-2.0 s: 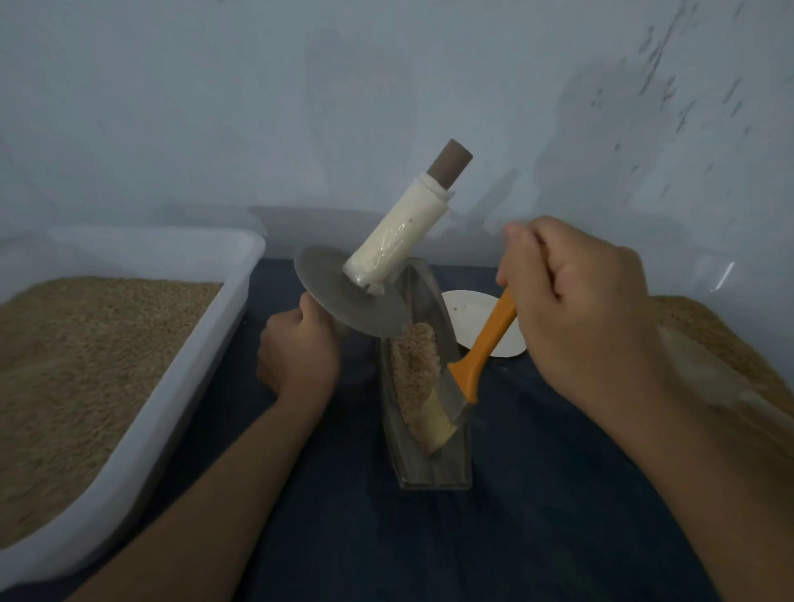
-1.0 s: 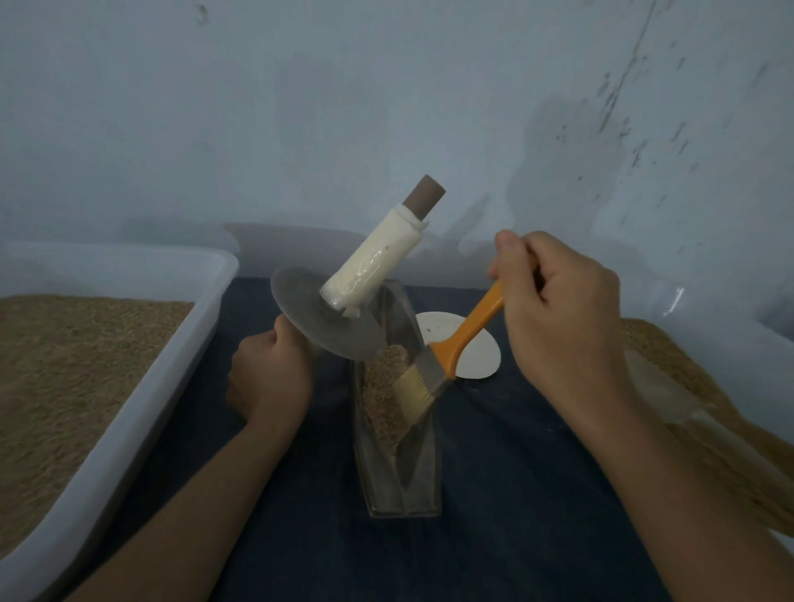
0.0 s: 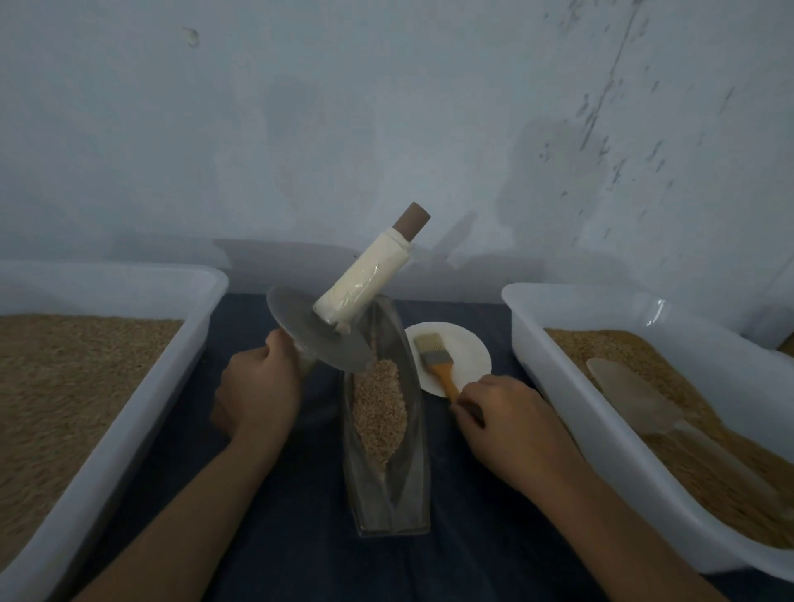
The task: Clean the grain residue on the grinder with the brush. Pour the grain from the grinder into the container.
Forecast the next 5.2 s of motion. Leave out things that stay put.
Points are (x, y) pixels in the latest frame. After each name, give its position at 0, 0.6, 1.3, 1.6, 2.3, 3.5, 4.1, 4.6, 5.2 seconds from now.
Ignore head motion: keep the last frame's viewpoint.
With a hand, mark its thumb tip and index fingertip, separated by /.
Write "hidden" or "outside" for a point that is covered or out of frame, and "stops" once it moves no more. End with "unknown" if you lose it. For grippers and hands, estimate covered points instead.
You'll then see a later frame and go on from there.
orange-handled brush: (444, 375) (448, 405) stops
metal grinding wheel with wrapped handles: (320, 328) (351, 353) (378, 363) (376, 363) (361, 358) outside outside outside (1, 283)
boat-shaped metal grinder trough: (385, 420) (385, 420) (386, 424) (386, 421) (360, 414) outside outside outside outside
left hand: (267, 329)/(290, 377) (292, 330)/(289, 390) (380, 453)/(360, 472) (387, 452)/(363, 485) (333, 447)/(350, 442) outside outside outside outside
right hand: (451, 404)/(460, 411) (418, 347)/(431, 338) (430, 376)/(441, 361) (433, 381)/(441, 362) (427, 379)/(432, 367) (91, 251)/(114, 222) (19, 308)/(41, 291) (76, 337)/(89, 327) (117, 337)/(129, 333)

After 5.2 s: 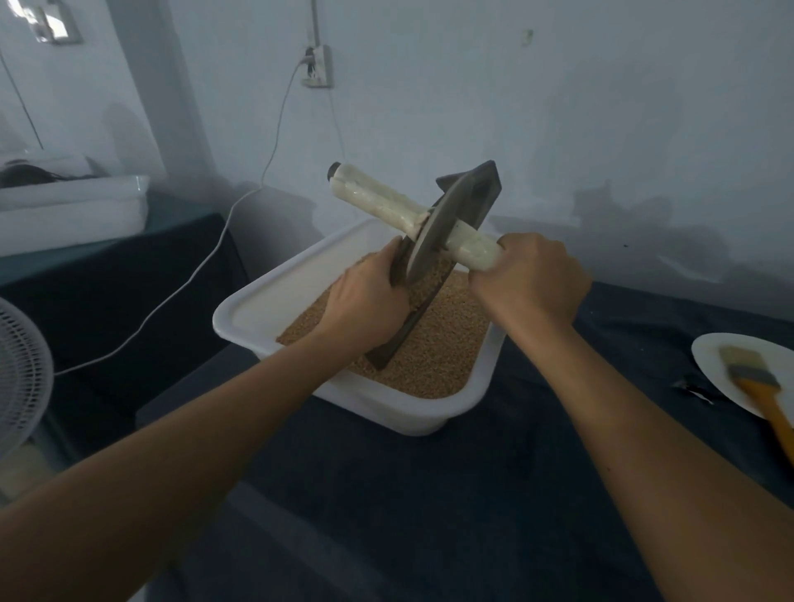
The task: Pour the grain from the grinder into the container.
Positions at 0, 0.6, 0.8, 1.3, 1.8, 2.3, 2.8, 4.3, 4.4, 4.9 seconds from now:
metal grinding wheel with wrapped handles: (439, 228) (459, 228) (466, 224) (471, 219) (472, 221) (470, 212) (459, 190) (719, 367) (709, 370) (695, 370)
boat-shaped metal grinder trough: (424, 268) (427, 239) (428, 232) (430, 227) (434, 226) (432, 227) (416, 248) (715, 433) (712, 434) (719, 458)
left hand: (396, 278)/(414, 248) (409, 273)/(404, 220) (393, 276)/(401, 211) (382, 272)/(400, 204) (380, 274)/(407, 206) (378, 262)/(396, 206) (387, 277)/(411, 254) (685, 454)/(715, 437) (689, 455)/(713, 439) (690, 473)/(705, 457)
right hand: (487, 275)/(494, 273) (494, 276)/(503, 279) (498, 274)/(508, 281) (498, 272)/(510, 277) (500, 273)/(511, 277) (494, 264)/(505, 276) (486, 249)/(497, 249) outside (793, 418)/outside (763, 403)/(774, 392)

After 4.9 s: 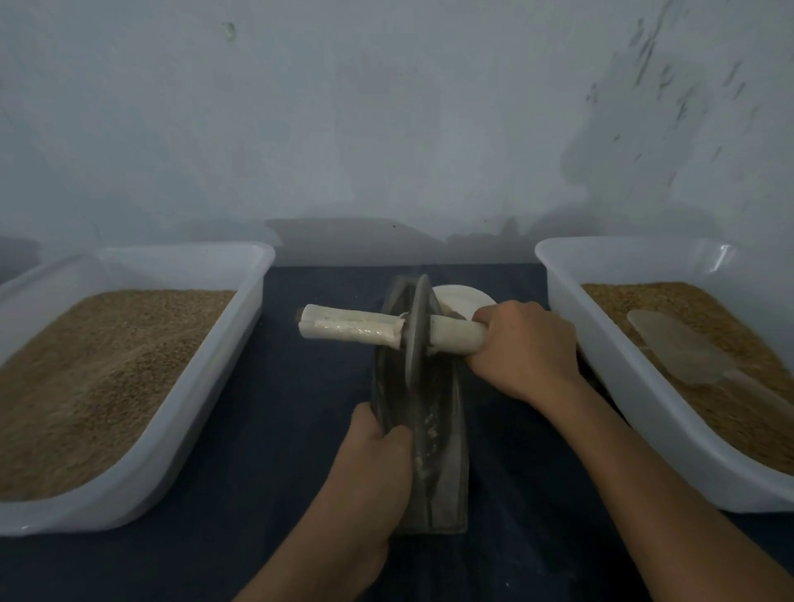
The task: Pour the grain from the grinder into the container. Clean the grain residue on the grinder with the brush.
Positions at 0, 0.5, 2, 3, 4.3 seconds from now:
orange-handled brush: (444, 345) (444, 345) (472, 317) (442, 327) (437, 348)
metal grinding wheel with wrapped handles: (418, 333) (408, 338) (372, 312) (364, 303) (364, 303)
left hand: (404, 435)/(415, 415) (369, 404)/(362, 423) (339, 336)/(341, 328) (335, 328)/(333, 339) (334, 330)/(330, 344)
right hand: (464, 344)/(470, 333) (452, 349)/(459, 334) (498, 330)/(501, 336) (455, 304)/(469, 326) (445, 314)/(462, 331)

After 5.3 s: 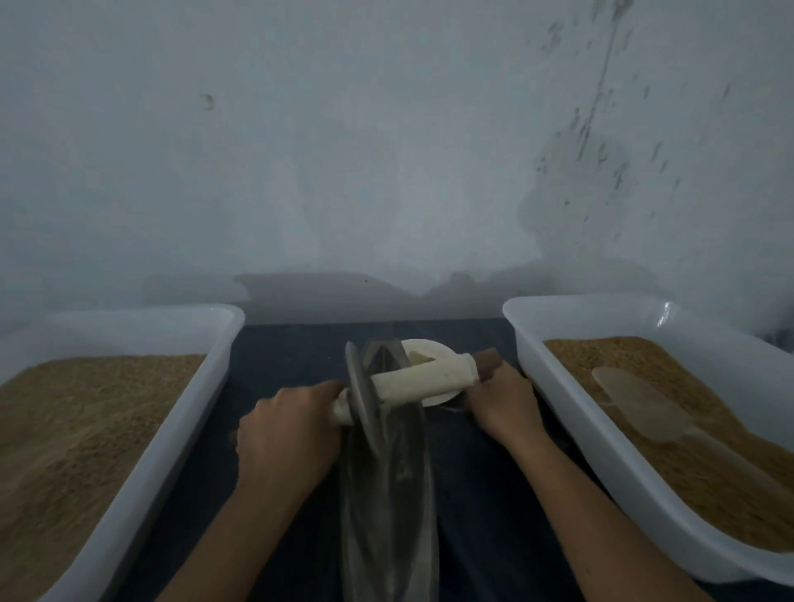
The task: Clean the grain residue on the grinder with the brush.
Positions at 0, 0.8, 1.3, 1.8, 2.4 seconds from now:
orange-handled brush: (428, 362) (437, 352) (457, 354) (453, 377) (457, 391)
metal grinding wheel with wrapped handles: (363, 398) (361, 407) (370, 405) (389, 409) (400, 421)
white paper plate: (428, 370) (435, 342) (461, 339) (463, 369) (463, 369)
left hand: (336, 412)/(339, 407) (335, 437)/(333, 422) (338, 431)/(339, 424) (353, 412)/(363, 395) (357, 428)/(370, 381)
right hand: (473, 381)/(471, 391) (472, 355)/(471, 371) (498, 353)/(504, 363) (489, 408)/(503, 408) (514, 449)/(510, 470)

